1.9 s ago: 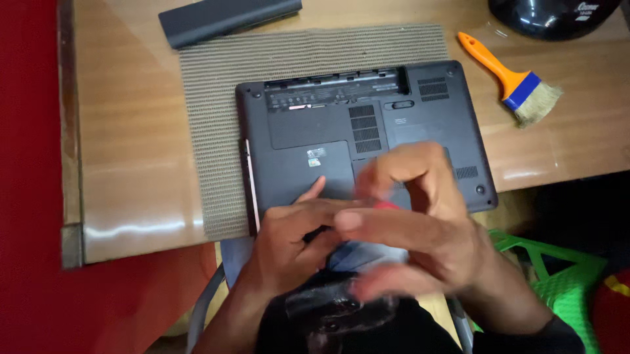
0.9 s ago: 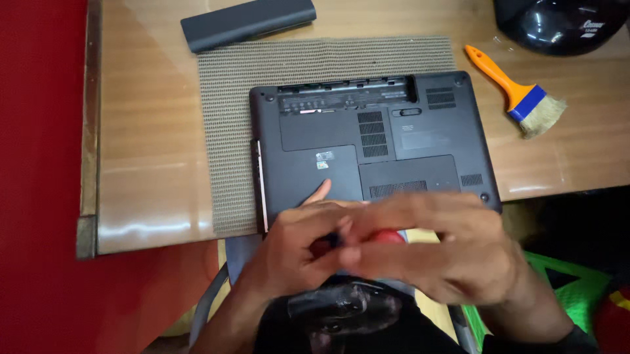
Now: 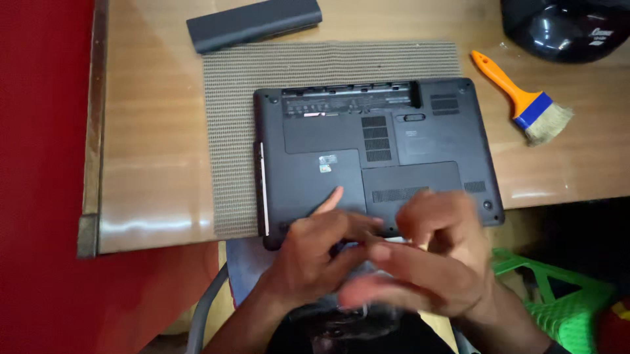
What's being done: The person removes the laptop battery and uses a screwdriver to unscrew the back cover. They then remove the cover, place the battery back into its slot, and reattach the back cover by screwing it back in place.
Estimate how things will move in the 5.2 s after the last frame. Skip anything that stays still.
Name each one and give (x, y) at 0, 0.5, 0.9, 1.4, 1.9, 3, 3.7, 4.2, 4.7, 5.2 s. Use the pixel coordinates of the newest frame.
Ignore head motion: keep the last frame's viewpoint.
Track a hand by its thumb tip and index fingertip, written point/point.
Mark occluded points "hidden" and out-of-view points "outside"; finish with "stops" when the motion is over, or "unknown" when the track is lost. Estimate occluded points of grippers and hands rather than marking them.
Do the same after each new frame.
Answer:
red screwdriver with yellowish handle: (398, 245) (390, 246) (404, 250) (395, 260) (380, 248) (371, 272) (359, 246) (354, 234) (360, 237) (348, 240)
left hand: (372, 247)/(373, 244) (350, 242)/(367, 242) (367, 261)/(386, 244) (358, 276)/(374, 243) (355, 261)/(364, 253) (358, 267)/(359, 241) (339, 225)/(346, 196) (334, 231)/(343, 198) stops
right hand: (350, 296)/(378, 247) (377, 301)/(365, 256) (394, 303)/(368, 273) (399, 294)/(366, 286) (345, 267)/(364, 244) (366, 288)/(360, 251) (358, 296)/(354, 270) (375, 255)/(383, 225) (358, 258)/(405, 224) (335, 261)/(393, 239)

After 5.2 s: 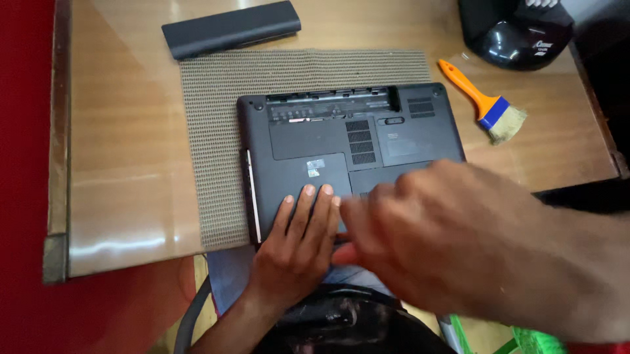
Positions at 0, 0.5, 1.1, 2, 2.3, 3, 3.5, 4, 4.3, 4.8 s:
red screwdriver with yellowish handle: (345, 237) (349, 235) (350, 236) (364, 234) (422, 221) (423, 228) (374, 215) (350, 230) (351, 226) (362, 242)
left hand: (329, 232)/(338, 199) (327, 230)/(336, 200) (332, 229)/(342, 201) (343, 242)/(339, 200) (342, 239)/(334, 198) (349, 232)/(334, 212) (325, 221)/(347, 195) (323, 220)/(342, 203) (323, 221)/(342, 204) (325, 220)/(334, 199)
right hand: (334, 259)/(387, 233) (351, 253)/(396, 236) (351, 242)/(397, 233) (406, 255)/(393, 242) (440, 238)/(428, 221) (455, 253)/(432, 214) (398, 266)/(378, 220) (360, 302)/(364, 246) (358, 250)/(387, 241) (385, 278)/(385, 266)

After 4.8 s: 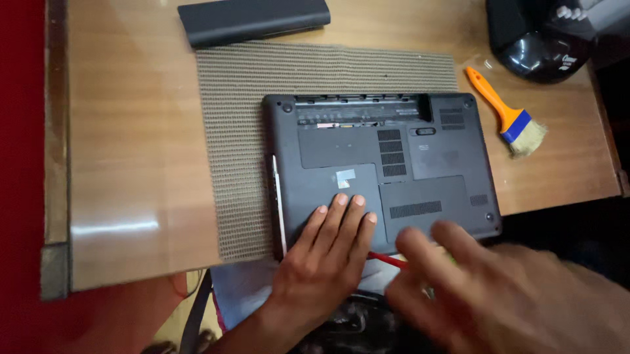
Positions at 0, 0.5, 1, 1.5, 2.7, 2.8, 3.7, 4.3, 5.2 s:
red screwdriver with yellowish handle: (402, 265) (384, 266) (396, 270) (392, 269) (575, 220) (571, 216) (563, 205) (551, 180) (550, 183)
left hand: (363, 240)/(372, 216) (361, 246)/(372, 221) (364, 243)/(374, 219) (364, 243)/(375, 218) (382, 263)/(381, 219) (367, 270)/(373, 219) (418, 249)/(418, 219) (413, 119)/(423, 101) (384, 67)/(382, 71)
right hand: (427, 305)/(430, 293) (418, 284)/(444, 299) (426, 277)/(447, 302) (403, 289)/(420, 297) (612, 264)/(626, 238) (622, 249)/(623, 223) (609, 195)/(578, 183) (604, 177)/(583, 162) (601, 168)/(574, 161)

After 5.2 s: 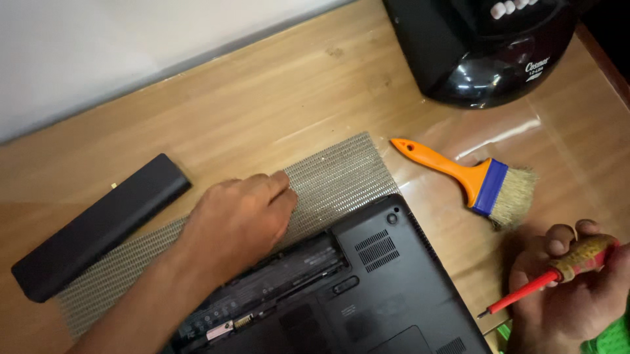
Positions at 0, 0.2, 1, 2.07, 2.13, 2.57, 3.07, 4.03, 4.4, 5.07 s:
red screwdriver with yellowish handle: (556, 273) (557, 275) (548, 262) (544, 266) (544, 267) (546, 261) (541, 248) (521, 225) (515, 218) (509, 186)
left hand: (275, 205)/(271, 212) (278, 215)/(278, 212) (226, 317)/(227, 316) outside outside (94, 346)/(109, 328) outside outside outside outside
right hand: (629, 249)/(584, 230) (623, 251)/(584, 233) (574, 241)/(561, 253) (620, 252)/(573, 234) (620, 252)/(572, 234) (599, 242)/(573, 227) (568, 244)/(560, 244) unknown

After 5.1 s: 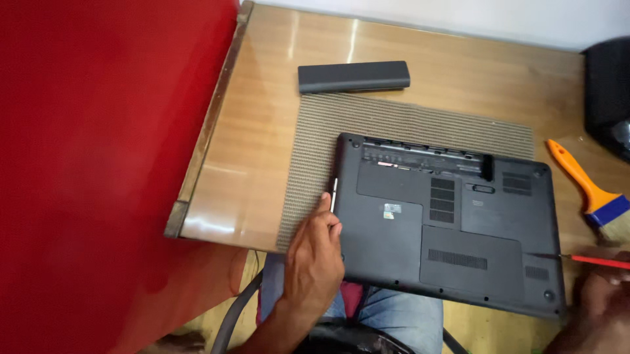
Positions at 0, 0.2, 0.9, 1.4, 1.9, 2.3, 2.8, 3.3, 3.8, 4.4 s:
red screwdriver with yellowish handle: (604, 262) (620, 268) (616, 267) (624, 284) (629, 285) outside outside outside (560, 305) (572, 319)
black laptop: (440, 221) (440, 221) (440, 221) (440, 221) (440, 221) (440, 221) (440, 221) (430, 222) (425, 222) (424, 220)
left hand: (336, 224)/(336, 223) (329, 225)/(330, 223) (352, 218)/(353, 216) (381, 235)/(385, 238) (400, 241)/(403, 244) (358, 234)/(362, 233) (302, 215)/(305, 213) (300, 222)/(302, 221) (307, 225)/(307, 221) (365, 243)/(358, 242)
right hand: outside outside outside outside outside outside (627, 308)/(621, 269) (476, 312)/(478, 281) (511, 323)/(535, 268) (519, 328)/(547, 271)

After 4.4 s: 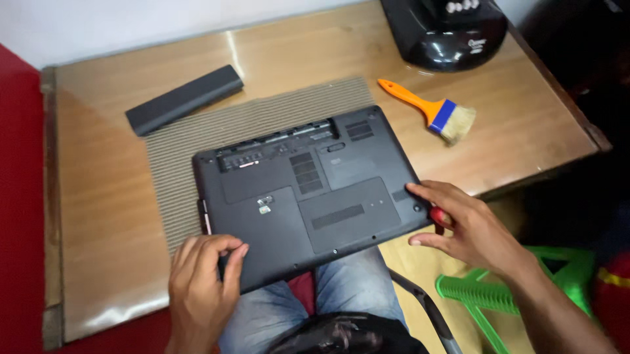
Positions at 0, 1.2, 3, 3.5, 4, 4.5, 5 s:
red screwdriver with yellowish handle: (440, 215) (467, 234) (490, 236) (511, 245) (529, 252) (440, 164) (468, 200)
black laptop: (309, 195) (324, 191) stops
left hand: (244, 246)/(237, 249) (222, 125)/(226, 118) unknown
right hand: (412, 245)/(408, 187) (457, 249)/(438, 211) (487, 238)/(473, 215) (495, 230)/(480, 238) (494, 244)/(487, 245) (414, 178)/(431, 181) (401, 196)/(393, 176)

